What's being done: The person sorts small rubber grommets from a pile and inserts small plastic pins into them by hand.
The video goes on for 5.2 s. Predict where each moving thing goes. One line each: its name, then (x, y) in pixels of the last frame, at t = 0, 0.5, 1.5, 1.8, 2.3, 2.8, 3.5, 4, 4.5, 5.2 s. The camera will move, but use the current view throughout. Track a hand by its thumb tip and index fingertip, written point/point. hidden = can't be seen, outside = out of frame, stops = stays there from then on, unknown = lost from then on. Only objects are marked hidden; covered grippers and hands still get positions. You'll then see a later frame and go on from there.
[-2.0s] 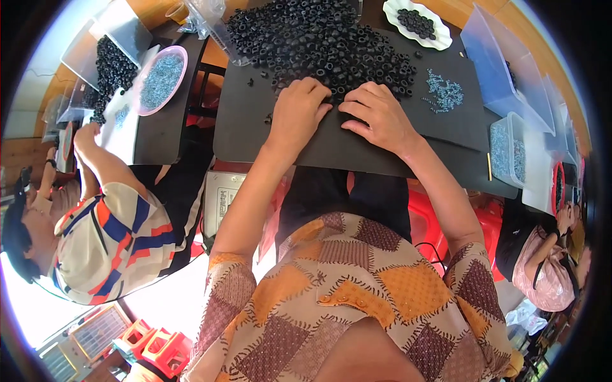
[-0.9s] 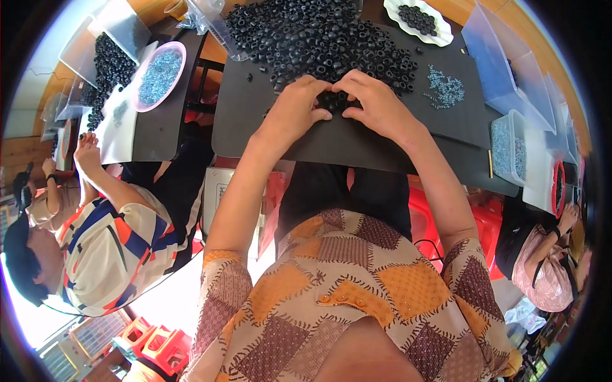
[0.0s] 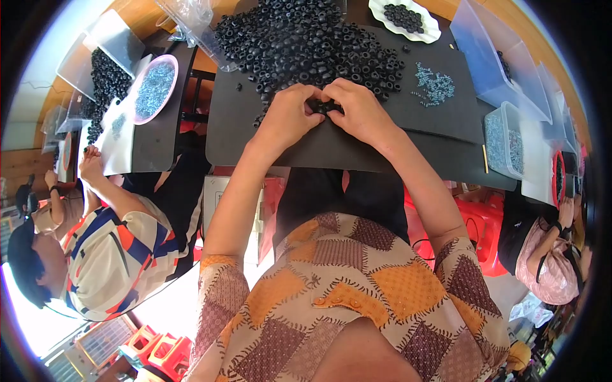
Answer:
handful of black rubber grommets: (323, 106) (322, 105) (368, 41) hidden hidden hidden hidden hidden hidden hidden
left hand: (318, 118)/(321, 97) (321, 117)/(322, 98) (364, 44)/(367, 31) (348, 27)/(353, 14) (220, 95)/(214, 80) (218, 92)/(217, 74) (248, 102)/(247, 90) (283, 104)/(271, 91) (286, 105)/(286, 92) (292, 108)/(295, 94)
right hand: (332, 111)/(325, 100) (334, 108)/(326, 97) (377, 49)/(370, 34) (411, 42)/(403, 34) (405, 46)/(400, 42) (320, 115)/(318, 105) (370, 69)/(368, 59) (388, 78)/(385, 64) (394, 82)/(391, 75) (394, 84)/(391, 78)

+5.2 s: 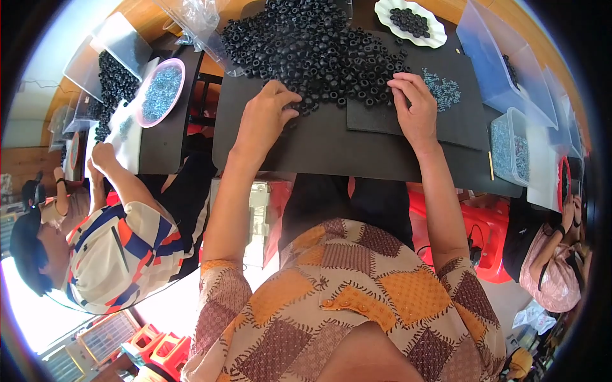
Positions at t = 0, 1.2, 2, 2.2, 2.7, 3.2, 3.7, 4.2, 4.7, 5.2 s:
left hand: (294, 113)/(297, 99) (283, 75)/(282, 60) (281, 105)/(282, 89) (282, 108)/(283, 91) (285, 107)/(285, 94) (353, 60)/(358, 47) (270, 131)/(259, 98) (287, 114)/(282, 91) (301, 105)/(300, 90) (306, 104)/(304, 93)
right hand: (395, 88)/(392, 82) (393, 88)/(390, 82) (389, 90)/(386, 84) (389, 90)/(386, 84) (390, 92)/(387, 87) (392, 90)/(389, 85) (390, 92)/(388, 87) (390, 92)/(388, 86) (389, 90)/(385, 85) (342, 109)/(340, 101)

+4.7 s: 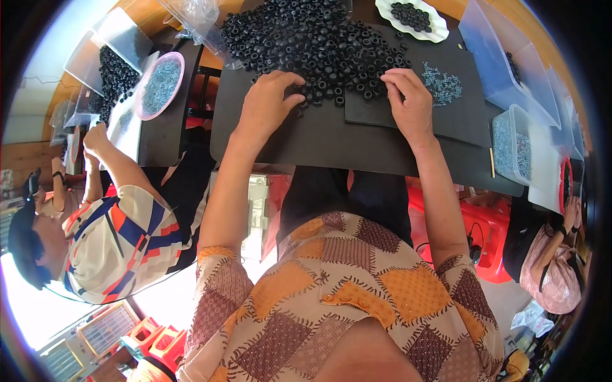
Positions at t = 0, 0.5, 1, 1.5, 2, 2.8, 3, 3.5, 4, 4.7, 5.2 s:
left hand: (300, 97)/(299, 82) (304, 96)/(303, 85) (299, 96)/(299, 88) (299, 77)/(298, 72) (332, 62)/(330, 60) (299, 71)/(300, 68) (310, 53)/(312, 49) (337, 39)/(335, 31) (301, 93)/(296, 80) (306, 89)/(307, 78) (347, 57)/(348, 40)
right hand: (388, 83)/(385, 78) (340, 101)/(338, 93) (314, 100)/(309, 94) (339, 70)/(337, 58) (376, 51)/(374, 40) (325, 74)/(319, 65) (334, 71)/(330, 62) (369, 87)/(370, 81) (328, 102)/(334, 93) (380, 57)/(379, 46) (416, 59)/(417, 52)

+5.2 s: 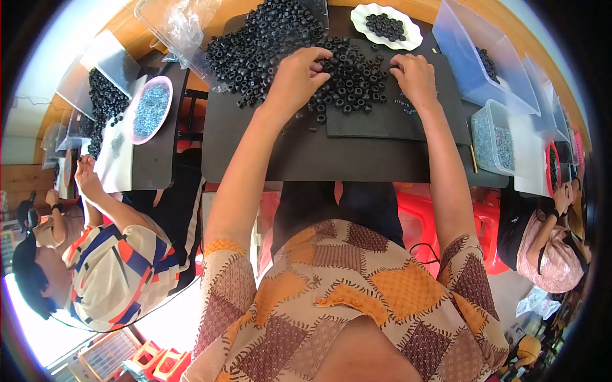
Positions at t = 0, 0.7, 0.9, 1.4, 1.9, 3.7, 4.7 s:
black rubber grommet: (313, 129) (313, 129) (313, 129) (347, 127) (312, 126) (328, 147) (286, 150)
left hand: (327, 74)/(327, 57) (297, 120)/(299, 109) (310, 115)/(314, 104) (343, 130)/(345, 119) (314, 133)/(312, 121) (324, 155)/(323, 139) (281, 158)/(279, 143)
right hand: (393, 69)/(394, 61) (411, 88)/(411, 78) (431, 100)/(432, 93) (416, 115)/(420, 111) (401, 99)/(402, 95) (332, 150)/(335, 146) (306, 143)/(307, 137)

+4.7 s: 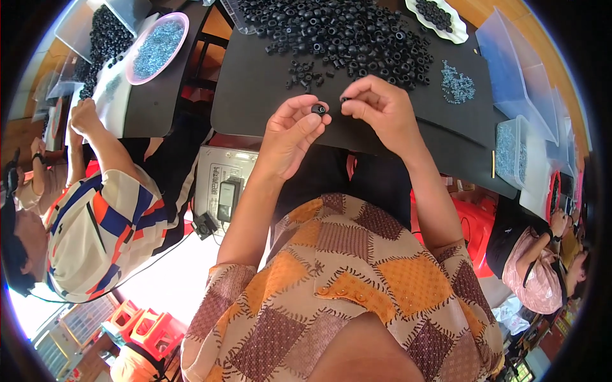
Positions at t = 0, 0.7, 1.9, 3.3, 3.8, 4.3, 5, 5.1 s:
black rubber grommet: (318, 110) (340, 114) (345, 121) hidden hidden hidden (351, 121) (352, 120)
small dark plastic pin: (344, 99) (352, 115) hidden hidden hidden hidden hidden hidden
left hand: (313, 117)/(312, 100) (338, 123)/(338, 107) (340, 126)/(340, 116) (343, 131)/(340, 121) (351, 130)/(347, 119) stops
right hand: (344, 106)/(346, 100) (354, 121)/(358, 114) (352, 123)/(350, 110) (308, 98)/(310, 59) (324, 84)/(338, 17) (329, 70)/(342, 11) (370, 97)/(374, 67) (365, 124)/(361, 100)

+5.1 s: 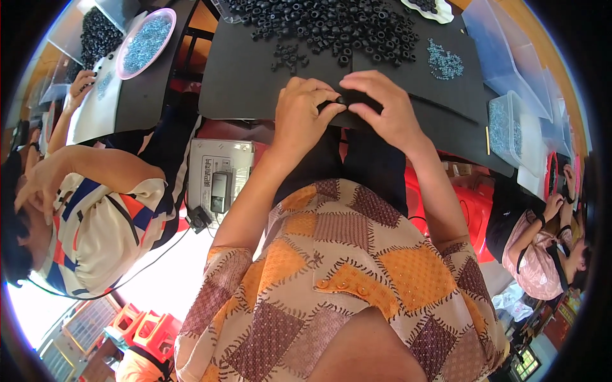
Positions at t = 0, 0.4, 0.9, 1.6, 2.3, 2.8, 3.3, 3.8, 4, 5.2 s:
left hand: (340, 107)/(334, 99) (336, 101)/(332, 94) (339, 93)/(343, 96) (344, 94)/(348, 97) (341, 99)/(343, 97) (338, 103)/(338, 98) (337, 107)/(334, 104) (333, 109)/(331, 103) (334, 109)/(334, 100) (341, 108)/(341, 97)
right hand: (352, 101)/(347, 77) (342, 107)/(338, 88) (343, 102)/(338, 82) (348, 102)/(350, 82) (349, 102)/(355, 97) (346, 108)/(349, 99) (345, 109)/(348, 103) (343, 110)/(337, 97) (342, 110)/(337, 96) (347, 108)/(348, 93)

